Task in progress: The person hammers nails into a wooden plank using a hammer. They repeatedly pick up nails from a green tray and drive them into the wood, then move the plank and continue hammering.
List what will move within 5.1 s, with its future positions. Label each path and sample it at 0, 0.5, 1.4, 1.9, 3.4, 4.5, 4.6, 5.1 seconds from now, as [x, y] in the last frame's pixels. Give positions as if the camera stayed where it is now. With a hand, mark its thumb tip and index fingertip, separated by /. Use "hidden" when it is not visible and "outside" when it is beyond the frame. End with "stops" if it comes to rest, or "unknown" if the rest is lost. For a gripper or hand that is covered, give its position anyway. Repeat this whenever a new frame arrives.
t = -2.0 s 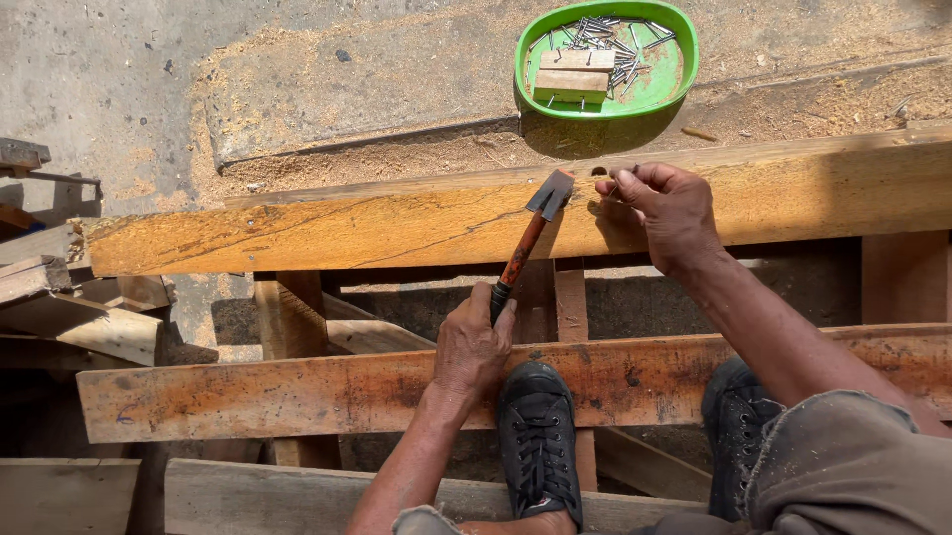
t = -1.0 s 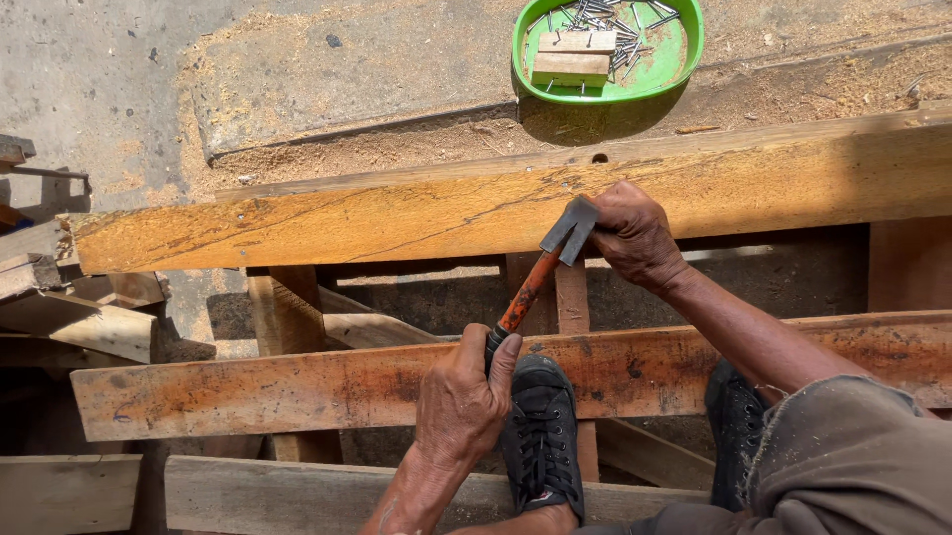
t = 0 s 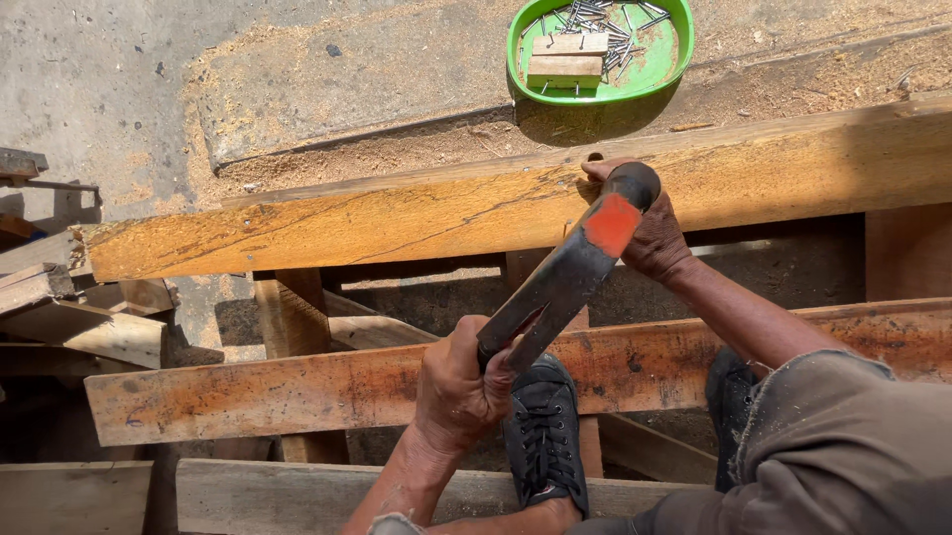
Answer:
claw hammer with orange and black handle: [538, 303] [520, 286] [519, 293] [518, 288] [517, 257] [507, 270] [503, 268] [518, 219]
left hand: [509, 348]/[498, 333] [515, 336]/[490, 344] [514, 329]/[481, 340] [509, 323]/[479, 337] [521, 286]/[496, 294] [513, 303]/[487, 314] [508, 295]/[477, 303] [544, 231]/[516, 165]
right hand: [596, 205]/[586, 168] [599, 205]/[588, 169] [606, 210]/[597, 168] [606, 209]/[598, 166] [602, 211]/[595, 171] [606, 198]/[599, 171] [610, 192]/[602, 168] [631, 125]/[635, 114]

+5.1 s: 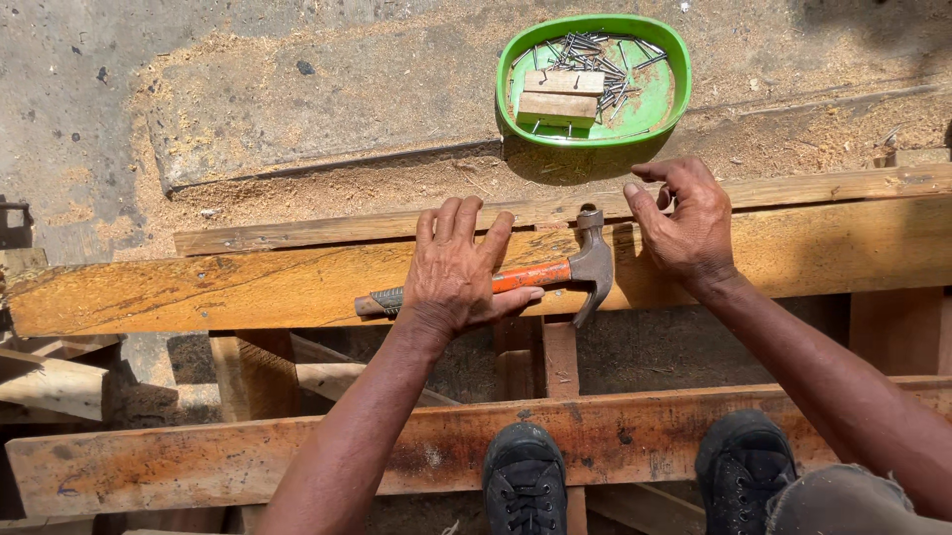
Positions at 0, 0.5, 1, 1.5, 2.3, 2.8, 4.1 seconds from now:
small pale wooden block with nails: [556, 108] [556, 108] [556, 74] [559, 345] [534, 368] [547, 363] [327, 395]
small pale wooden block with nails: [564, 83] [564, 83] [579, 55] [579, 315] [569, 336] [571, 337] [564, 327]
left hand: [533, 294]/[505, 223] [545, 291]/[491, 209] [547, 284]/[486, 210] [547, 349]/[542, 313] [534, 385]/[515, 350] [549, 386]/[528, 349] [305, 386]/[285, 380]
right hand: [630, 183]/[635, 170] [576, 137]/[592, 60] [573, 104]/[602, 72] [595, 367]/[586, 300] [596, 315]/[590, 334] [579, 291]/[616, 251] [576, 335]/[577, 335]

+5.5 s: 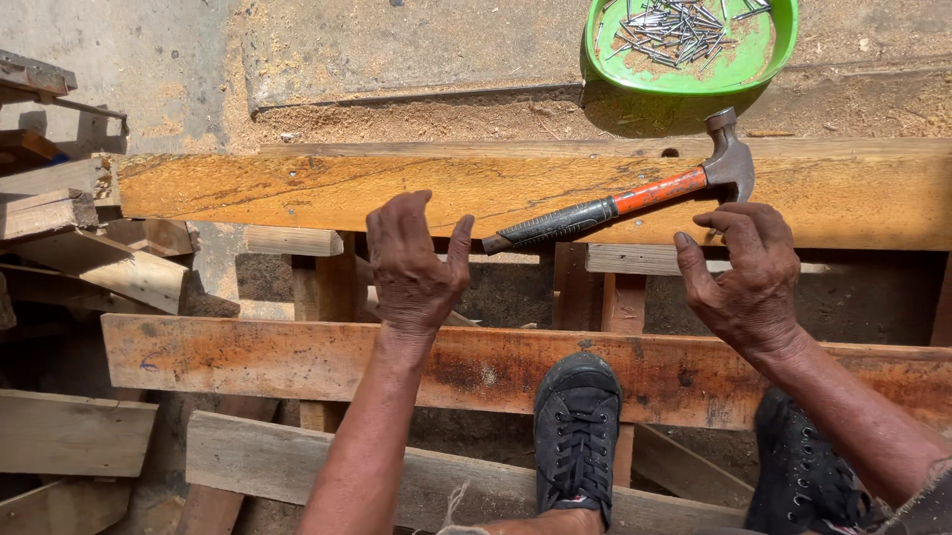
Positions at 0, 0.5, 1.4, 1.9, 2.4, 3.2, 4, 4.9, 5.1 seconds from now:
claw hammer with orange and black handle: [631, 199] [631, 182] [650, 187] [644, 182] [644, 182] hidden hidden hidden hidden
left hand: [465, 215]/[423, 196] [593, 206]/[588, 187] [609, 205]/[592, 167] [477, 399]/[461, 390] outside outside outside outside outside
right hand: [686, 236]/[704, 224] [802, 272]/[825, 264] [659, 301]/[694, 254] [632, 280]/[600, 163] [626, 281]/[593, 158] [542, 364]/[455, 332] outside outside outside

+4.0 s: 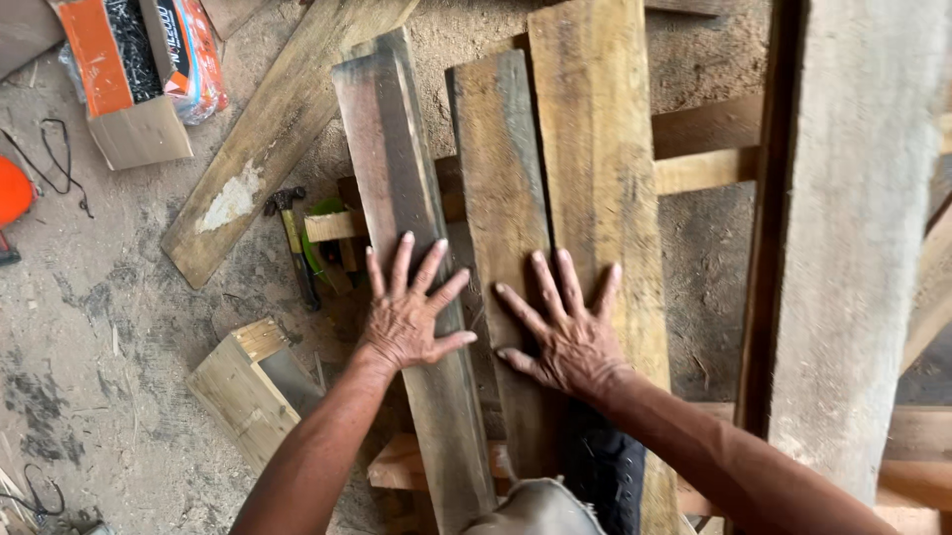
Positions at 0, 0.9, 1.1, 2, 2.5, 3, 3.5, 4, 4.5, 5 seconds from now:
long dark grey-brown plank: [434, 357] [434, 357] [434, 357] [434, 357] [434, 357] [434, 357] [436, 382] [464, 417] [482, 455] [462, 455]
left hand: [473, 335]/[463, 272] [475, 325]/[464, 288] [476, 323]/[463, 287] [461, 319]/[450, 290] [461, 312]/[448, 286] [464, 314]/[450, 287] [455, 289]/[449, 251] [458, 330]/[471, 277] [427, 421]/[461, 438] [428, 450]/[447, 452]
right hand: [501, 355]/[498, 287] [497, 340]/[495, 281] [496, 343]/[498, 282] [428, 424]/[483, 393] [410, 467]/[455, 443] [423, 467]/[464, 448] [451, 472]/[461, 446] [421, 460]/[455, 468] [440, 515]/[484, 533] unknown

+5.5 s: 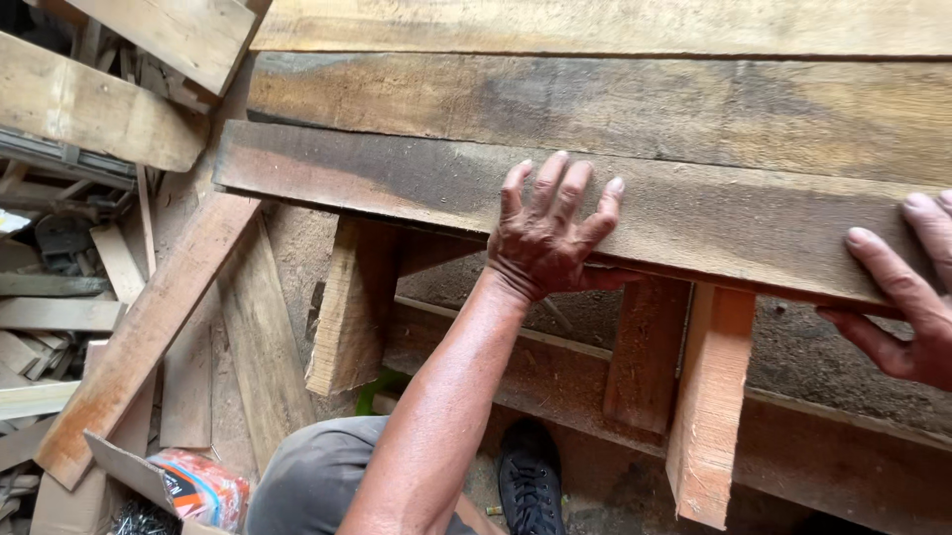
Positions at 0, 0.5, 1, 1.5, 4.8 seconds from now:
long dark grey-brown plank: [669, 217] [696, 213] [716, 232] [678, 350] [641, 383]
left hand: [637, 286]/[614, 186] [626, 284]/[611, 172] [610, 288]/[602, 176] [568, 392]/[575, 287] [326, 379]/[334, 309]
right hand: [831, 312]/[863, 235] [823, 325]/[897, 203] [816, 335]/[888, 234] [782, 460]/[846, 368] [794, 528]/[819, 417]

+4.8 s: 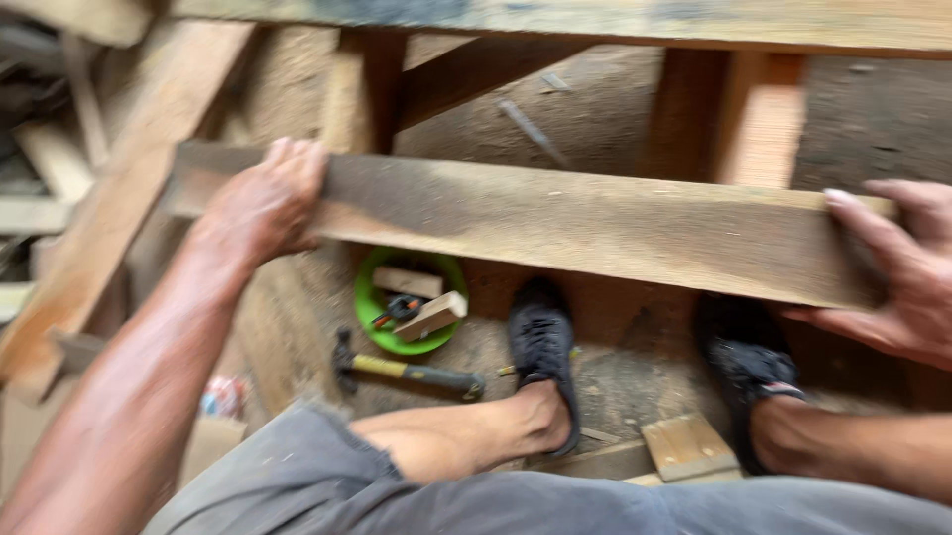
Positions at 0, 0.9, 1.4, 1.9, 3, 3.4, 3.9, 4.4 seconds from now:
long dark grey-brown plank: [640, 229] [651, 257] [651, 248] [634, 232] [612, 175] [503, 180] stops
claw hammer with yellow and grey handle: [405, 372] [405, 372] [405, 372] [405, 372] [405, 372] [388, 381] [384, 401] [354, 412]
left hand: [309, 256]/[310, 172] [304, 248]/[310, 149] [301, 215]/[320, 188] [343, 257]/[368, 145] [258, 376]/[236, 406] [364, 366]/[354, 370] [373, 382]/[357, 391] [352, 349]/[335, 332]

